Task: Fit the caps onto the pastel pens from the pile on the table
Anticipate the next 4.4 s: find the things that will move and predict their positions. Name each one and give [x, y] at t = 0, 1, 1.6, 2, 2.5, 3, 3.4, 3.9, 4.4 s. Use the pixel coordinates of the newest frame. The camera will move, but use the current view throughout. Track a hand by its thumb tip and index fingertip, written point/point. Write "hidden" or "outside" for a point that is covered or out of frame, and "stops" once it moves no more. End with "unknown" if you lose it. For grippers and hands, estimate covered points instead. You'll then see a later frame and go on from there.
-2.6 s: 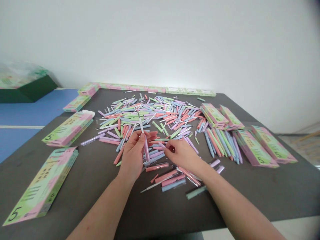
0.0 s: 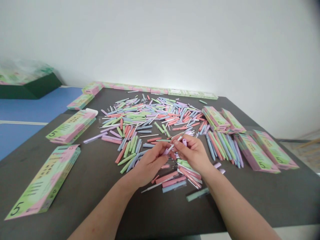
purple pen with exposed white refill: [169, 150] [171, 150] [169, 144] [164, 147] [164, 148] [163, 153] [165, 153] [167, 154] [165, 151]
purple pen barrel: [184, 141] [186, 142] [183, 142] [192, 131] [204, 134] [183, 145] [182, 146] [180, 147] [178, 147]
left hand: [170, 156]/[174, 151] [174, 155]/[175, 149] [169, 149]/[172, 147] [166, 149]/[168, 152] [167, 150]/[169, 151] [169, 154]/[172, 150] [167, 155]/[170, 151] [167, 155]/[170, 152] [168, 153]/[167, 154]
right hand: [174, 142]/[173, 146] [176, 140]/[175, 145] [176, 142]/[172, 147] [194, 135]/[191, 126] [193, 138]/[194, 133] [177, 150]/[178, 146] [175, 151]/[176, 149] [171, 155]/[174, 149] [170, 154]/[171, 150]

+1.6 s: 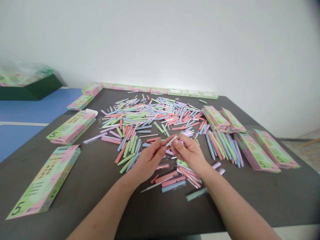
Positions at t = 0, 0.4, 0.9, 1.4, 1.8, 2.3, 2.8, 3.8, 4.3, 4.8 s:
purple pen with exposed white refill: [167, 144] [163, 147] [163, 148] [162, 153] [164, 153] [166, 153] [164, 151] [162, 150] stops
purple pen barrel: [182, 141] [191, 131] [202, 133] [182, 145] [180, 146] [178, 147] [177, 147] stops
left hand: [168, 149]/[171, 147] [165, 148]/[168, 151] [166, 150]/[168, 151] [168, 153]/[171, 150] [166, 155]/[170, 151] [166, 155]/[169, 151] [167, 153]/[167, 153] [163, 152]/[166, 148] stops
right hand: [174, 141]/[171, 147] [193, 134]/[189, 126] [192, 137]/[193, 133] [176, 150]/[177, 146] [174, 151]/[175, 149] [170, 155]/[173, 149] [169, 153]/[170, 150] [177, 148]/[177, 145] [174, 148]/[175, 145] [173, 147]/[175, 146]

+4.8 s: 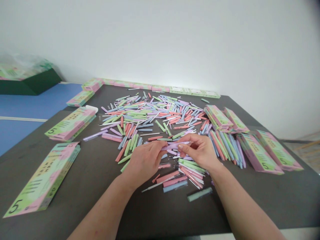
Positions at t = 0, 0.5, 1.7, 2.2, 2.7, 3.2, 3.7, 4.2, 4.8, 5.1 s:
purple pen with exposed white refill: [164, 148] [164, 148] [166, 148] [166, 149] [164, 149] [161, 142] stops
purple pen barrel: [179, 144] [180, 145] [182, 142] [197, 135] [214, 135] [217, 131] hidden hidden hidden hidden
purple pen barrel: hidden hidden hidden hidden hidden hidden hidden [188, 135] [179, 137] [183, 133]
left hand: [165, 150]/[166, 146] [165, 151]/[166, 146] [168, 151]/[170, 149] [168, 150]/[169, 150] [167, 149]/[170, 147] [162, 143]/[165, 145] stops
right hand: [176, 146]/[178, 145] [176, 145]/[179, 148] [178, 142]/[177, 140] [196, 131]/[194, 131] [218, 117]/[213, 132] [221, 117]/[212, 125] [189, 133]/[185, 130] [189, 134]/[188, 134] [177, 136]/[179, 136] [182, 132]/[182, 131]

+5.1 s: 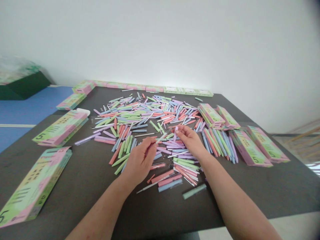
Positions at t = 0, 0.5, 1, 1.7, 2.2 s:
purple pen with exposed white refill: [154, 143] [156, 148] [157, 149] [160, 150] [160, 151]
purple pen barrel: [176, 132] [186, 131] [196, 132] [184, 138] [178, 142]
left hand: [156, 144]/[159, 145] [158, 148]/[162, 149] [159, 149]/[162, 151] [162, 152]/[164, 153] [163, 153]/[166, 147]
right hand: [175, 131]/[175, 131] [189, 132]/[187, 129] [188, 136]/[189, 132] [177, 144]/[178, 139] [172, 147]/[173, 143]

